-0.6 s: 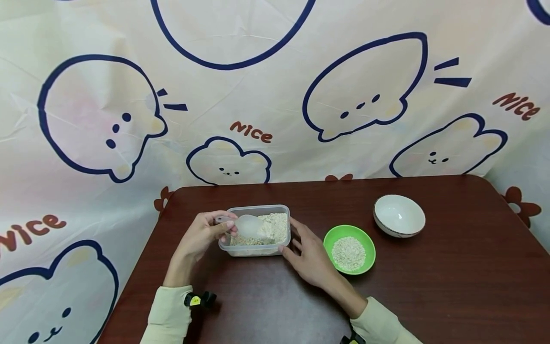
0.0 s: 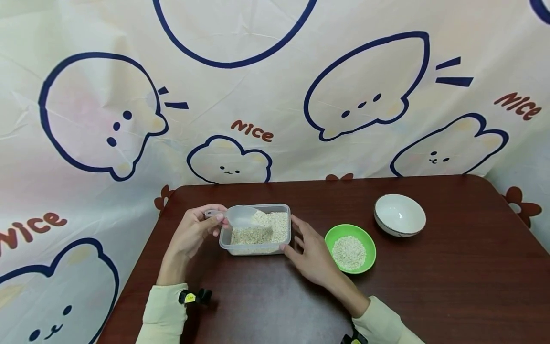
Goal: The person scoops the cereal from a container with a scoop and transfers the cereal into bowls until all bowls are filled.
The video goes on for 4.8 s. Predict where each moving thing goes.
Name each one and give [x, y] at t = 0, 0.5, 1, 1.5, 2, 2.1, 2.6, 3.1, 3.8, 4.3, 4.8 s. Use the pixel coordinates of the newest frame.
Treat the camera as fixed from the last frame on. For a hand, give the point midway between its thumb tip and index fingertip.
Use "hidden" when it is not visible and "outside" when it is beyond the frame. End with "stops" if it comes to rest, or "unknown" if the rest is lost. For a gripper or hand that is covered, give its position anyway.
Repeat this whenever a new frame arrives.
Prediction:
translucent plastic scoop: [240, 216] [243, 213] [267, 210] [297, 214] [317, 220] [320, 222] [324, 228] [317, 224] [315, 222] [276, 206] [247, 211]
left hand: [221, 214] [223, 211] [247, 207] [278, 210] [299, 215] [302, 216] [310, 225] [301, 221] [297, 218] [257, 204] [230, 208]
right hand: [280, 230] [284, 228] [306, 225] [340, 231] [358, 236] [359, 238] [358, 247] [357, 249] [357, 249] [358, 239] [326, 235]

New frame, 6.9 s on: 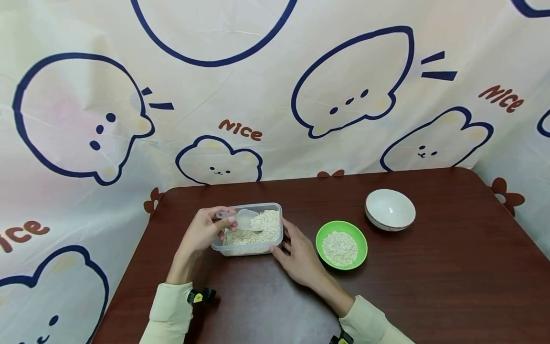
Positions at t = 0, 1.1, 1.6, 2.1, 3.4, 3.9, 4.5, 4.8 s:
translucent plastic scoop: [244, 219] [229, 215] [222, 210] [234, 211] [310, 219] [317, 228] [310, 223] [309, 223]
left hand: [230, 217] [212, 213] [204, 209] [216, 210] [291, 215] [301, 224] [296, 223] [294, 222]
right hand: [270, 231] [272, 230] [275, 229] [289, 228] [352, 237] [349, 244] stops

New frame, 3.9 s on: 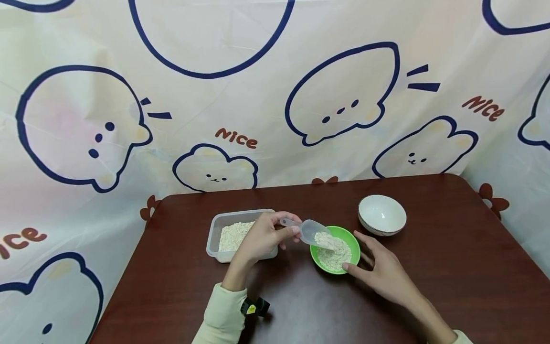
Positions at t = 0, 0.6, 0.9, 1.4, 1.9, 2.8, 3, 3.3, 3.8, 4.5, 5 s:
translucent plastic scoop: [311, 232] [304, 228] [303, 227] [283, 220] [238, 215] [209, 228] [211, 231] [216, 235] [234, 239] [240, 237] [239, 234]
left hand: [295, 228] [290, 228] [288, 227] [267, 218] [221, 216] [191, 226] [194, 228] [202, 232] [222, 236] [230, 236] [224, 230]
right hand: [342, 248] [342, 250] [342, 249] [342, 248] [316, 235] [267, 241] [265, 241] [263, 240] [264, 237] stops

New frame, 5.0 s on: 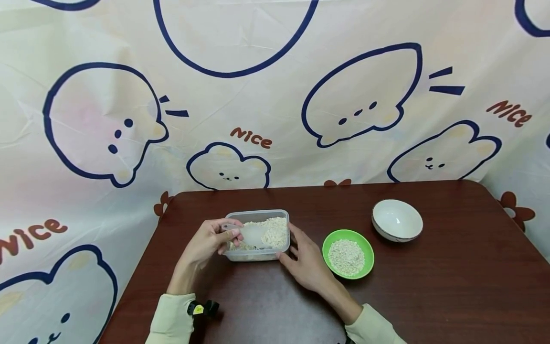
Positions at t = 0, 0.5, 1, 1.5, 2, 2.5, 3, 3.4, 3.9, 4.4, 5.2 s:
translucent plastic scoop: [251, 233] [241, 224] [239, 218] [260, 215] [290, 216] [315, 223] [321, 230] [322, 234] [320, 234] [318, 233] [289, 219]
left hand: [236, 229] [224, 222] [222, 217] [239, 214] [271, 212] [296, 218] [303, 223] [309, 230] [307, 232] [305, 231] [272, 215]
right hand: [277, 236] [280, 233] [285, 231] [306, 230] [337, 232] [354, 238] [353, 247] [354, 255] [353, 256] [353, 257] [345, 245]

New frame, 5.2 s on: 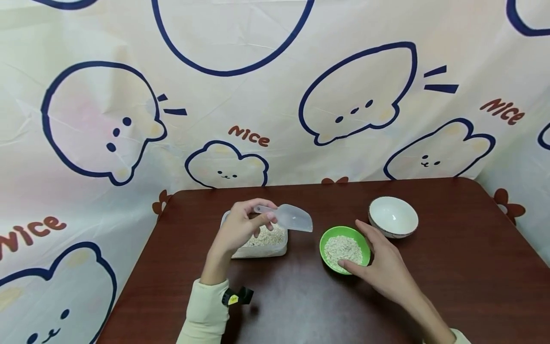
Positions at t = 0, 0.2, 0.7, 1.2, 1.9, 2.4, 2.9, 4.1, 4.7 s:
translucent plastic scoop: [287, 216] [273, 212] [243, 216] [225, 221] [236, 230] [251, 226] [255, 227] [238, 218] [236, 214]
left hand: [269, 213] [255, 210] [226, 214] [209, 219] [223, 225] [239, 225] [243, 225] [222, 217] [219, 213]
right hand: [341, 241] [331, 237] [301, 237] [281, 239] [274, 235] [274, 234] [274, 234] [279, 230] [283, 228]

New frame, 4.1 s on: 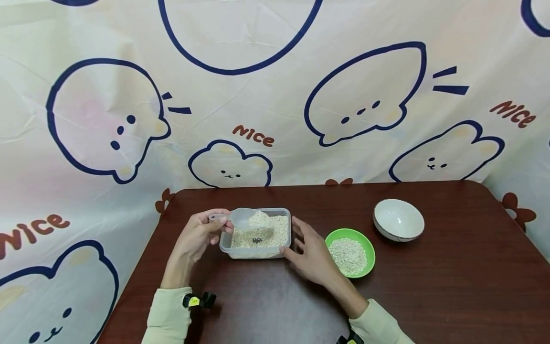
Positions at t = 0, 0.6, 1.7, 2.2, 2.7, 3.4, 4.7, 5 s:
translucent plastic scoop: [242, 218] [240, 214] [294, 202] [328, 202] [357, 199] [372, 203] [374, 201] [366, 199]
left hand: [224, 217] [222, 213] [276, 200] [310, 199] [341, 195] [360, 199] [362, 197] [353, 196]
right hand: [282, 231] [287, 229] [349, 218] [385, 218] [407, 218] [405, 226] [405, 226] [409, 223]

